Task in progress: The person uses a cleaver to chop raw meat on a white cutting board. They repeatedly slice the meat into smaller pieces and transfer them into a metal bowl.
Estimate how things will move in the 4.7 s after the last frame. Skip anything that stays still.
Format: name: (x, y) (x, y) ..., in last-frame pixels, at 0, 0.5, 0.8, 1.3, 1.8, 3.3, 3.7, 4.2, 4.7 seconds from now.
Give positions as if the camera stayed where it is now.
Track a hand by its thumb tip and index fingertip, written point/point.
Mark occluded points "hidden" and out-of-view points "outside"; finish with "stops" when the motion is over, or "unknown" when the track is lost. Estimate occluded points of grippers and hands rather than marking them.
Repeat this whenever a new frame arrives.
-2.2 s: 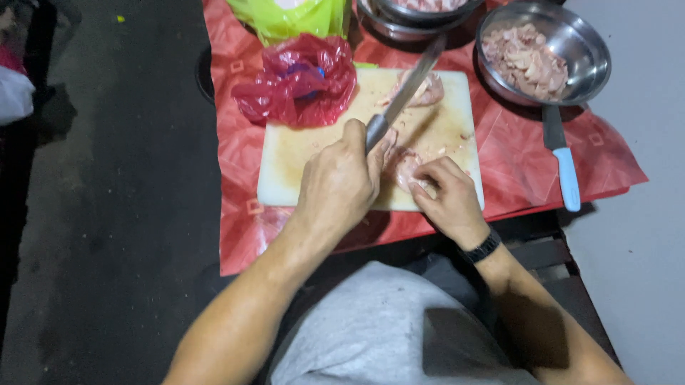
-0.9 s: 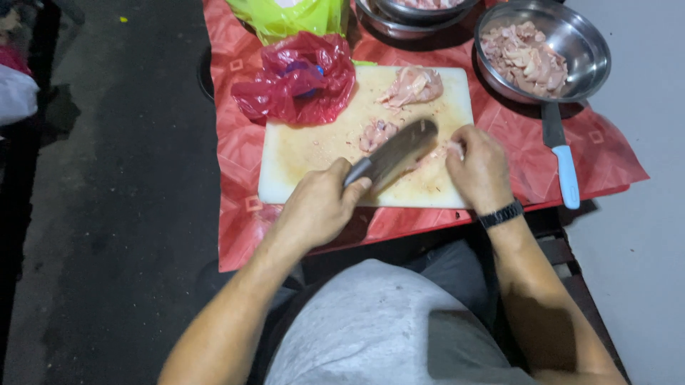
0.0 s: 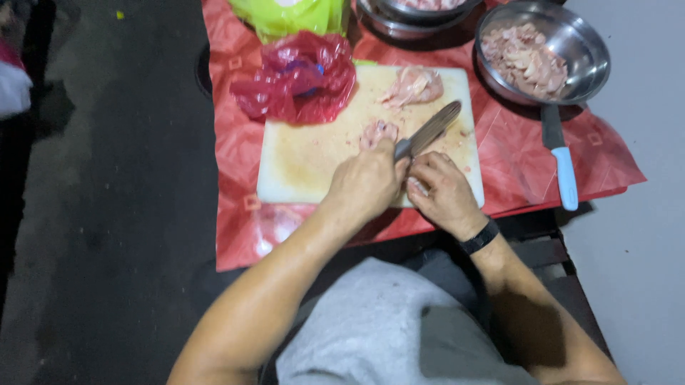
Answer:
steel cleaver with dark handle: (427, 132) (357, 129) (347, 130) (369, 137) (345, 137) (312, 91) stops
chopped raw chicken pieces: (415, 182) (385, 139) (383, 142) (391, 141) (373, 142) (425, 157) (453, 145) outside hidden
left hand: (405, 161)/(389, 159) (340, 163)/(327, 169) (330, 163)/(314, 166) (351, 168)/(334, 171) (325, 172)/(310, 175) (298, 131)/(296, 141) (292, 137)/(291, 148) (300, 135)/(296, 151) (303, 134)/(300, 146)
right hand: (404, 184)/(406, 177) (395, 149)/(388, 136) (400, 156)/(398, 148) (400, 163)/(405, 156) (377, 147)/(375, 137) (420, 156)/(432, 151) (452, 123)/(448, 117) outside (478, 116)/(478, 104)

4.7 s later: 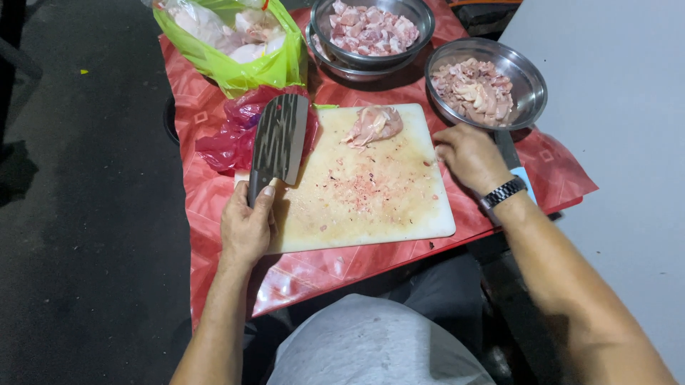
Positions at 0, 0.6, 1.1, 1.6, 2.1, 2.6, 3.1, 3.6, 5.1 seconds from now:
steel cleaver with dark handle: (277, 141) (277, 142) (276, 143) (272, 140) (288, 148) (299, 146) (324, 131) (340, 136) (331, 185)
large raw chicken piece: (375, 125) (375, 125) (375, 125) (365, 127) (365, 140) (351, 172) (347, 165) (351, 170) (356, 200)
left hand: (269, 186)/(268, 196) (266, 185)/(267, 197) (267, 185)/(264, 195) (260, 182)/(260, 192) (270, 183)/(269, 175) (292, 182)/(281, 174) (312, 162)/(302, 161) (322, 155)/(314, 150) (310, 202)/(299, 196)
right hand: (436, 148)/(434, 136) (519, 70)/(520, 63) (418, 107)/(410, 100) (368, 135)/(372, 116) (365, 154)/(366, 127) (372, 168)/(366, 164) (343, 173)/(353, 151) (353, 168)/(358, 158) (372, 195)/(368, 182)

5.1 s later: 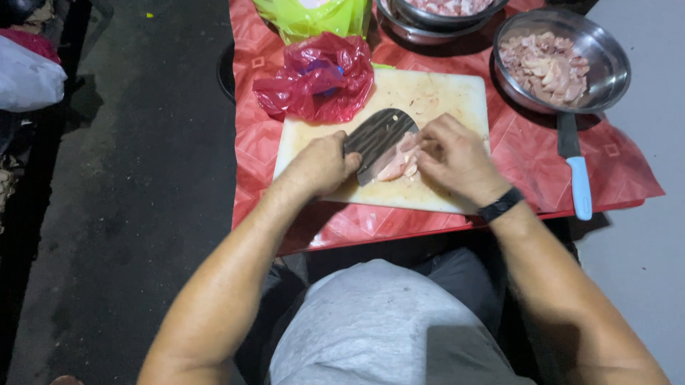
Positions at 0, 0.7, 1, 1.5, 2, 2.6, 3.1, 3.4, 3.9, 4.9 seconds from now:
steel cleaver with dark handle: (378, 141) (420, 116) (407, 81) (374, 155) (387, 144) (387, 137) (394, 138) (445, 90) (424, 136) (420, 146)
large raw chicken piece: (400, 159) (401, 174) (406, 172) (408, 161) (394, 173) (450, 132) (440, 149) (443, 148) (439, 150) (450, 150)
left hand: (356, 154)/(345, 148) (402, 134)/(388, 120) (386, 119)/(371, 107) (347, 173)/(343, 164) (362, 159)/(360, 151) (367, 153)/(358, 143) (371, 173)/(369, 153) (416, 137)/(407, 122) (406, 160)/(394, 155) (399, 166)/(389, 160)
right hand: (418, 156)/(417, 143) (406, 182)/(407, 178) (419, 181)/(424, 169) (423, 158)/(416, 150) (406, 184)/(400, 167) (450, 135)/(450, 124) (445, 166)/(446, 130) (446, 146)/(451, 134) (436, 151)/(441, 138) (445, 151)/(450, 141)

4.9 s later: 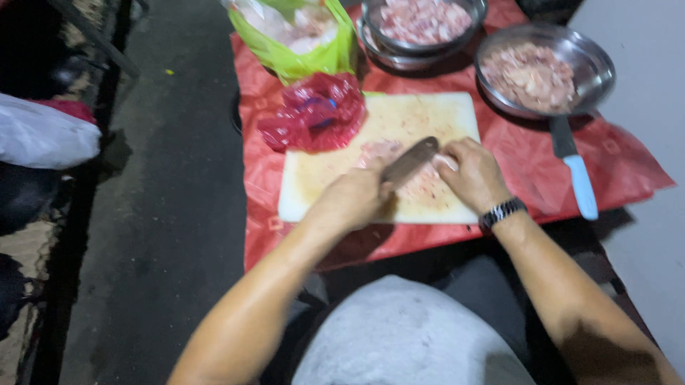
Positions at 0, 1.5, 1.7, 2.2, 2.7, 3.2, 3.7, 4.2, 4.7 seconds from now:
steel cleaver with dark handle: (407, 163) (466, 139) (480, 82) (441, 165) (335, 128) (328, 134) stops
large raw chicken piece: (442, 163) (463, 171) (475, 169) (478, 161) (425, 159) (424, 156) (418, 163) (478, 122) hidden
left hand: (389, 183)/(381, 178) (449, 161)/(436, 160) (460, 127)/(446, 125) (421, 184)/(409, 180) (323, 162)/(322, 164) (317, 163)/(316, 169) (318, 164)/(315, 168) (319, 166)/(316, 170) (323, 168)/(316, 165)
right hand: (437, 164)/(441, 154) (462, 177)/(464, 169) (474, 167)/(474, 160) (478, 161)/(479, 151) (456, 141)/(455, 126) (430, 156)/(427, 148) (414, 175)/(406, 150) (474, 112)/(474, 102) (509, 66)/(502, 58)

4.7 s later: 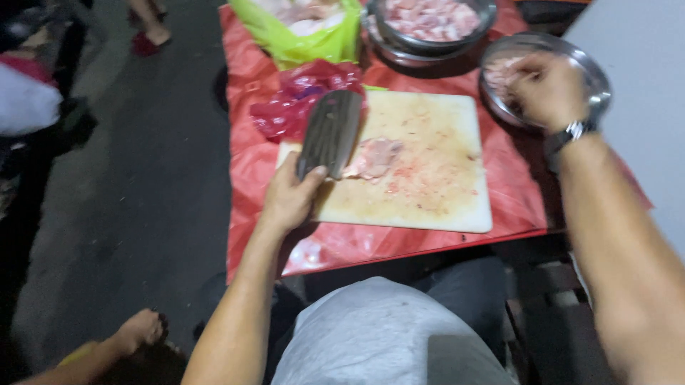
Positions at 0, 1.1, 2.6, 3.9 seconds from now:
steel cleaver with dark handle: (330, 135) (388, 118) (435, 166) (426, 185)
smaller raw chicken slab: (374, 158) (406, 182) (425, 203) (451, 185)
left hand: (321, 170)/(313, 164) (360, 175)/(346, 162) (411, 203)/(393, 200) (401, 209)/(381, 211)
right hand: (517, 80)/(510, 71) (418, 193)/(418, 184) (418, 204)/(419, 194) (448, 190)/(453, 176)

